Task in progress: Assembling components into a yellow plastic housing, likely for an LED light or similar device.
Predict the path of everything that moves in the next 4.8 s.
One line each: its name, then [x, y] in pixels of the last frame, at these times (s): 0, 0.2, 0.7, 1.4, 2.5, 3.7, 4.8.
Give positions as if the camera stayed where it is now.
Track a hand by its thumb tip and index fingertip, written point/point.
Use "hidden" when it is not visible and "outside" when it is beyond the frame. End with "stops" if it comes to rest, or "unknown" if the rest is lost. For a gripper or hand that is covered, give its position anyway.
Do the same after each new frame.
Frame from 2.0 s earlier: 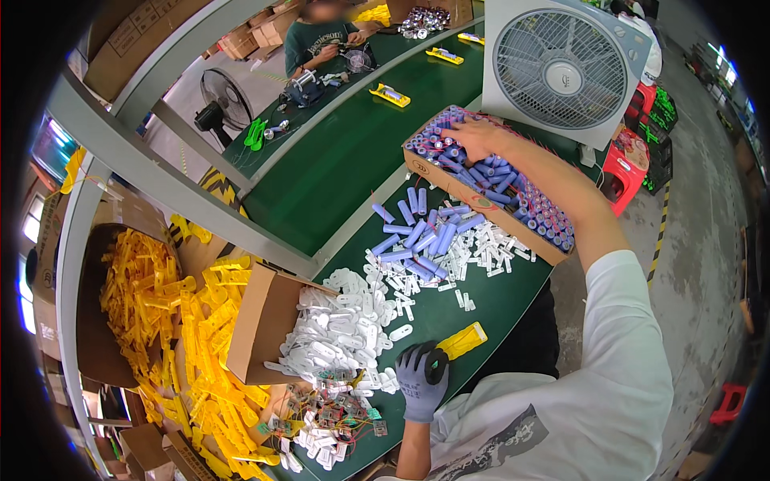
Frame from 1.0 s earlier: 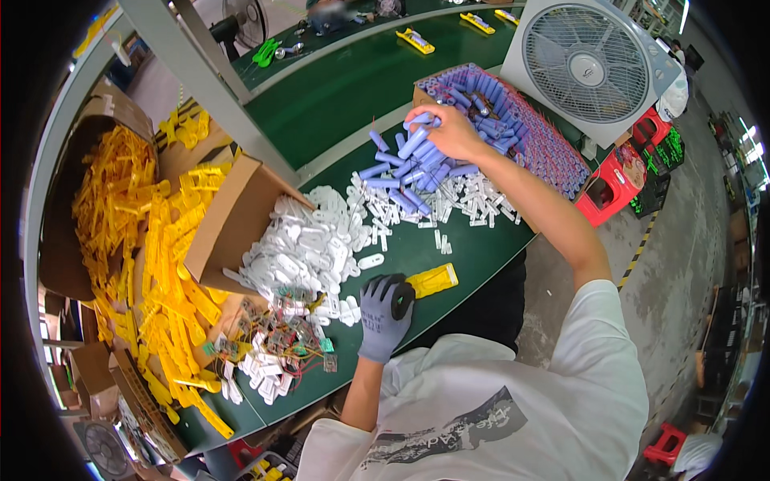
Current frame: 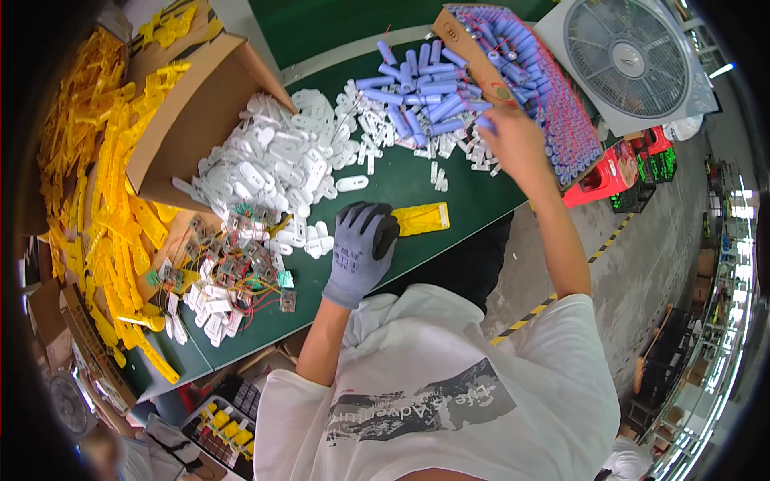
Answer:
yellow plastic housing: [407, 221] [408, 221] [401, 222] [349, 246] [330, 230] [339, 234] [354, 38]
purple cylindrical battery: [485, 123] [483, 158] [408, 220] [368, 260] [339, 259] hidden hidden
white oval plastic switch plate: [351, 184] [351, 184] [351, 184] [351, 184] [357, 223] [344, 218] hidden
left hand: [390, 235]/[393, 220] [392, 234]/[395, 219] [386, 236]/[391, 219] [386, 268]/[321, 236] [324, 223]/[313, 200] [337, 229]/[329, 213] [350, 16]/[327, 7]
right hand: [485, 128]/[492, 116] [475, 168]/[479, 146] [423, 229]/[409, 212] [386, 286]/[374, 247] [355, 223]/[351, 220] [349, 234]/[339, 205] [362, 256]/[363, 250]

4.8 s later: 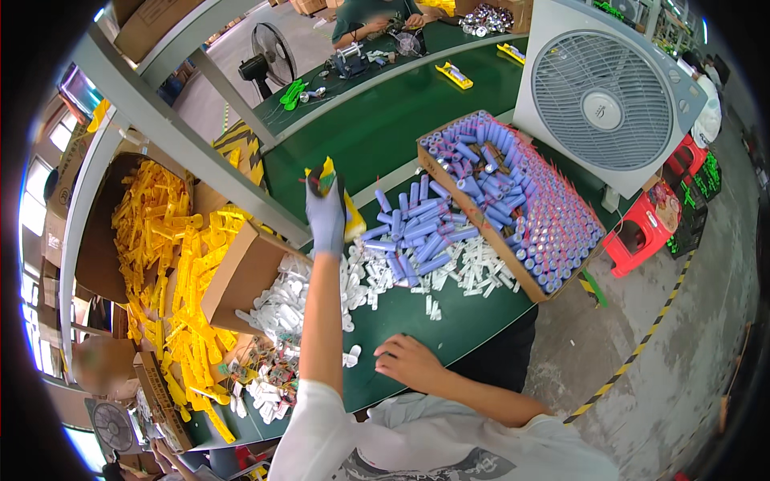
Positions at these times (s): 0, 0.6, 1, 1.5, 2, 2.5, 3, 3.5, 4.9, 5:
yellow plastic housing: [340, 202] [350, 129] [346, 137] stops
thin black wire: hidden hidden hidden [402, 359] [365, 385] hidden hidden hidden hidden hidden
yellow plastic housing: hidden hidden hidden hidden hidden hidden hidden [226, 334] [297, 378] [293, 394]
left hand: [336, 179]/[320, 171] [357, 122]/[336, 115] [350, 98]/[319, 97] [389, 371]/[381, 357] [340, 396]/[338, 391] [340, 379]/[342, 370] [371, 383]/[366, 372] [234, 337]/[222, 332] [316, 399]/[304, 382] [309, 405]/[303, 392]
right hand: [381, 372]/[382, 368] [393, 383]/[386, 373] [396, 352]/[397, 348] [412, 354]/[416, 344] [363, 391]/[363, 386] unknown

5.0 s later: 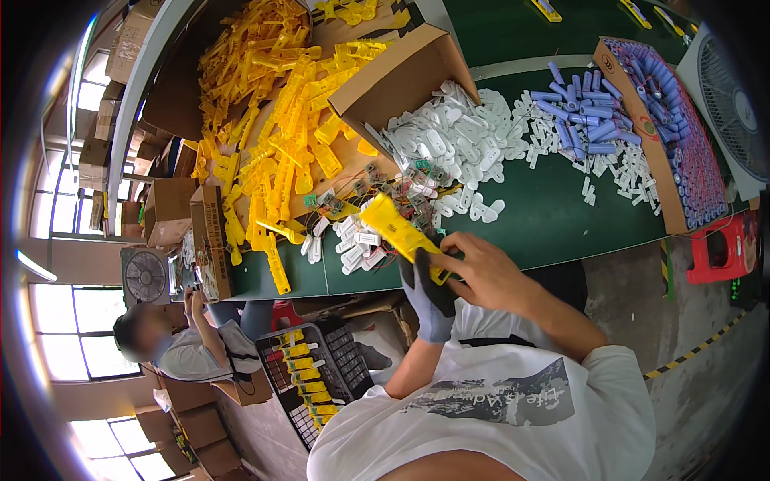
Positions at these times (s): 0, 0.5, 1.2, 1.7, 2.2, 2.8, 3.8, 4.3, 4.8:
yellow plastic housing: [405, 237] [406, 243] [432, 218] [448, 177] [461, 172] [501, 184] [479, 182] [483, 174] [489, 180]
green circuit board with wires: hidden [418, 162] [456, 108] [500, 145] [497, 196] [503, 170] [474, 160] [480, 160] [487, 166]
left hand: [420, 255]/[414, 239] [417, 254]/[417, 244] [453, 232]/[430, 217] [466, 195]/[431, 163] [445, 178]/[455, 156] [489, 182]/[496, 167] [460, 169]/[473, 170] [463, 167]/[476, 160] [477, 174]/[482, 168]
right hand: [453, 279]/[428, 253] [429, 165]/[423, 157] [480, 107]/[467, 97] [518, 147]/[510, 135] [515, 190]/[510, 177] [513, 171]/[511, 158] [500, 247]/[505, 234] [504, 257]/[503, 246] [517, 238]/[517, 229]

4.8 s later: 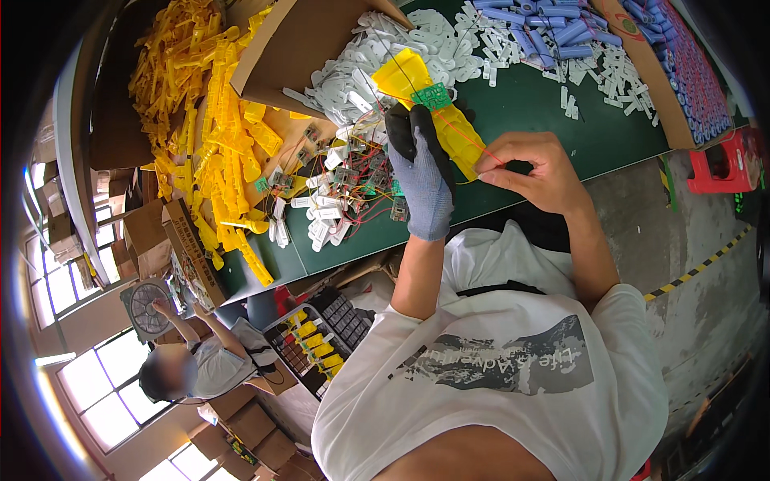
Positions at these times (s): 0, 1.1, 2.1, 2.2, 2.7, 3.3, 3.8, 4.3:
yellow plastic housing: [437, 114] [478, 120] [488, 130] [489, 132] [488, 137] [480, 146] [495, 130] [521, 152]
green circuit board with wires: [431, 97] [478, 106] [486, 116] [486, 119] [485, 120] [474, 131] [472, 123] [479, 137]
left hand: [418, 110]/[426, 101] [462, 114]/[466, 104] [471, 125]/[478, 119] [471, 130]/[476, 118] [467, 126]/[477, 121] [461, 137]/[466, 127] [459, 191]/[427, 172] [513, 170]/[517, 149]
right hand: [488, 174]/[486, 164] [508, 112]/[503, 112] [498, 119]/[512, 125] [498, 121]/[513, 132] [500, 121]/[507, 130] [494, 135]/[499, 134] [533, 162]/[534, 122] [544, 173]/[539, 139]

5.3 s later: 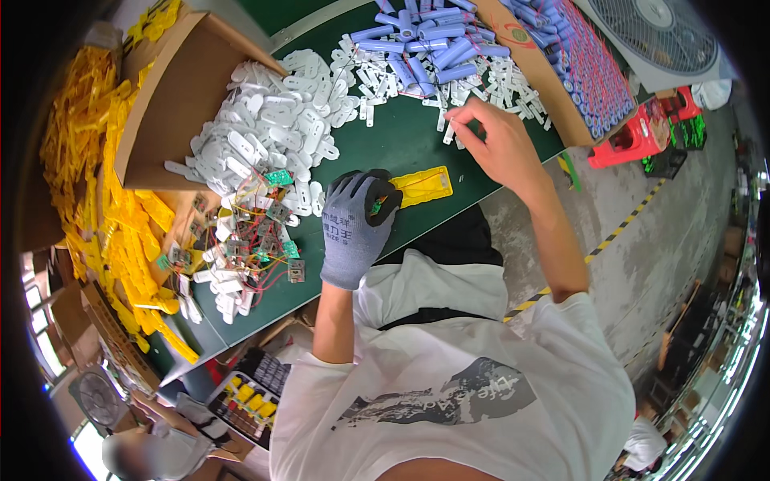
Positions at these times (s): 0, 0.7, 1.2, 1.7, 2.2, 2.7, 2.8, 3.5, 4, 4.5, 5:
yellow plastic housing: [404, 190] [404, 191] [405, 193] [406, 190] [398, 184] [388, 198] [383, 198] [392, 190] stops
green circuit board with wires: [378, 204] hidden hidden hidden hidden [366, 204] [364, 204] [358, 217] stops
small white plastic clip: [448, 119] [447, 183] [454, 182] [445, 180] hidden hidden hidden hidden hidden hidden hidden
purple cylindrical battery: hidden [452, 73] [452, 73] [451, 77] [411, 186] stops
left hand: [391, 201]/[390, 191] [395, 198]/[390, 189] [403, 198]/[393, 191] [399, 199]/[393, 193] [392, 199]/[388, 183] [381, 224]/[364, 178] [370, 241]/[314, 176] [426, 250]/[418, 227] [425, 221]/[422, 195] [409, 251]/[400, 219] [236, 365]/[219, 274]
right hand: [455, 125]/[462, 122] [454, 185]/[454, 176] [456, 182]/[457, 170] [459, 78]/[451, 64] [424, 193]/[431, 179] [425, 197]/[415, 190] [421, 198]/[409, 189] [482, 133]/[486, 126] unknown

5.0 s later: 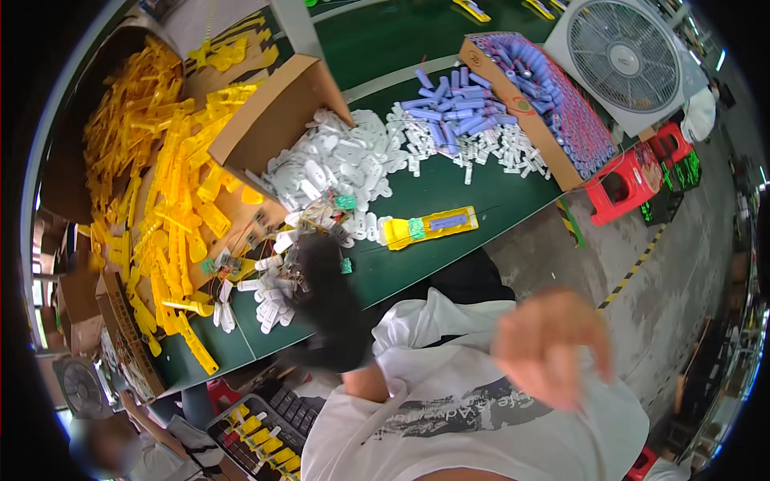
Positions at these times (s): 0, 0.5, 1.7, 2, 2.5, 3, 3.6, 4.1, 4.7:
yellow plastic housing: [430, 227] [430, 227] [392, 228] [387, 226] [391, 233] [397, 232] stops
green circuit board with wires: [416, 227] hidden [392, 210] [384, 209] [389, 219] [390, 216] [390, 219] [392, 216] [397, 214]
purple cylindrical battery: [449, 222] [449, 222] [399, 240] [392, 237] hidden hidden hidden hidden hidden
white oval plastic switch plate: hidden hidden hidden [392, 158] [388, 180] [430, 218] [408, 217] stops
left hand: [300, 331]/[315, 242] [290, 317]/[260, 236] [413, 236]/[357, 205] [399, 230]/[344, 202] [396, 231]/[384, 205] [398, 224]/[388, 205] [396, 227]/[390, 210] [400, 228]/[395, 212] [404, 229]/[401, 209]
right hand: [592, 369]/[533, 393] [562, 248]/[550, 289] [438, 274]/[440, 256] [393, 169]/[397, 160] [391, 187]/[389, 178] [428, 224]/[420, 221] [407, 231]/[402, 213] [409, 231]/[404, 206] [415, 228]/[408, 207]

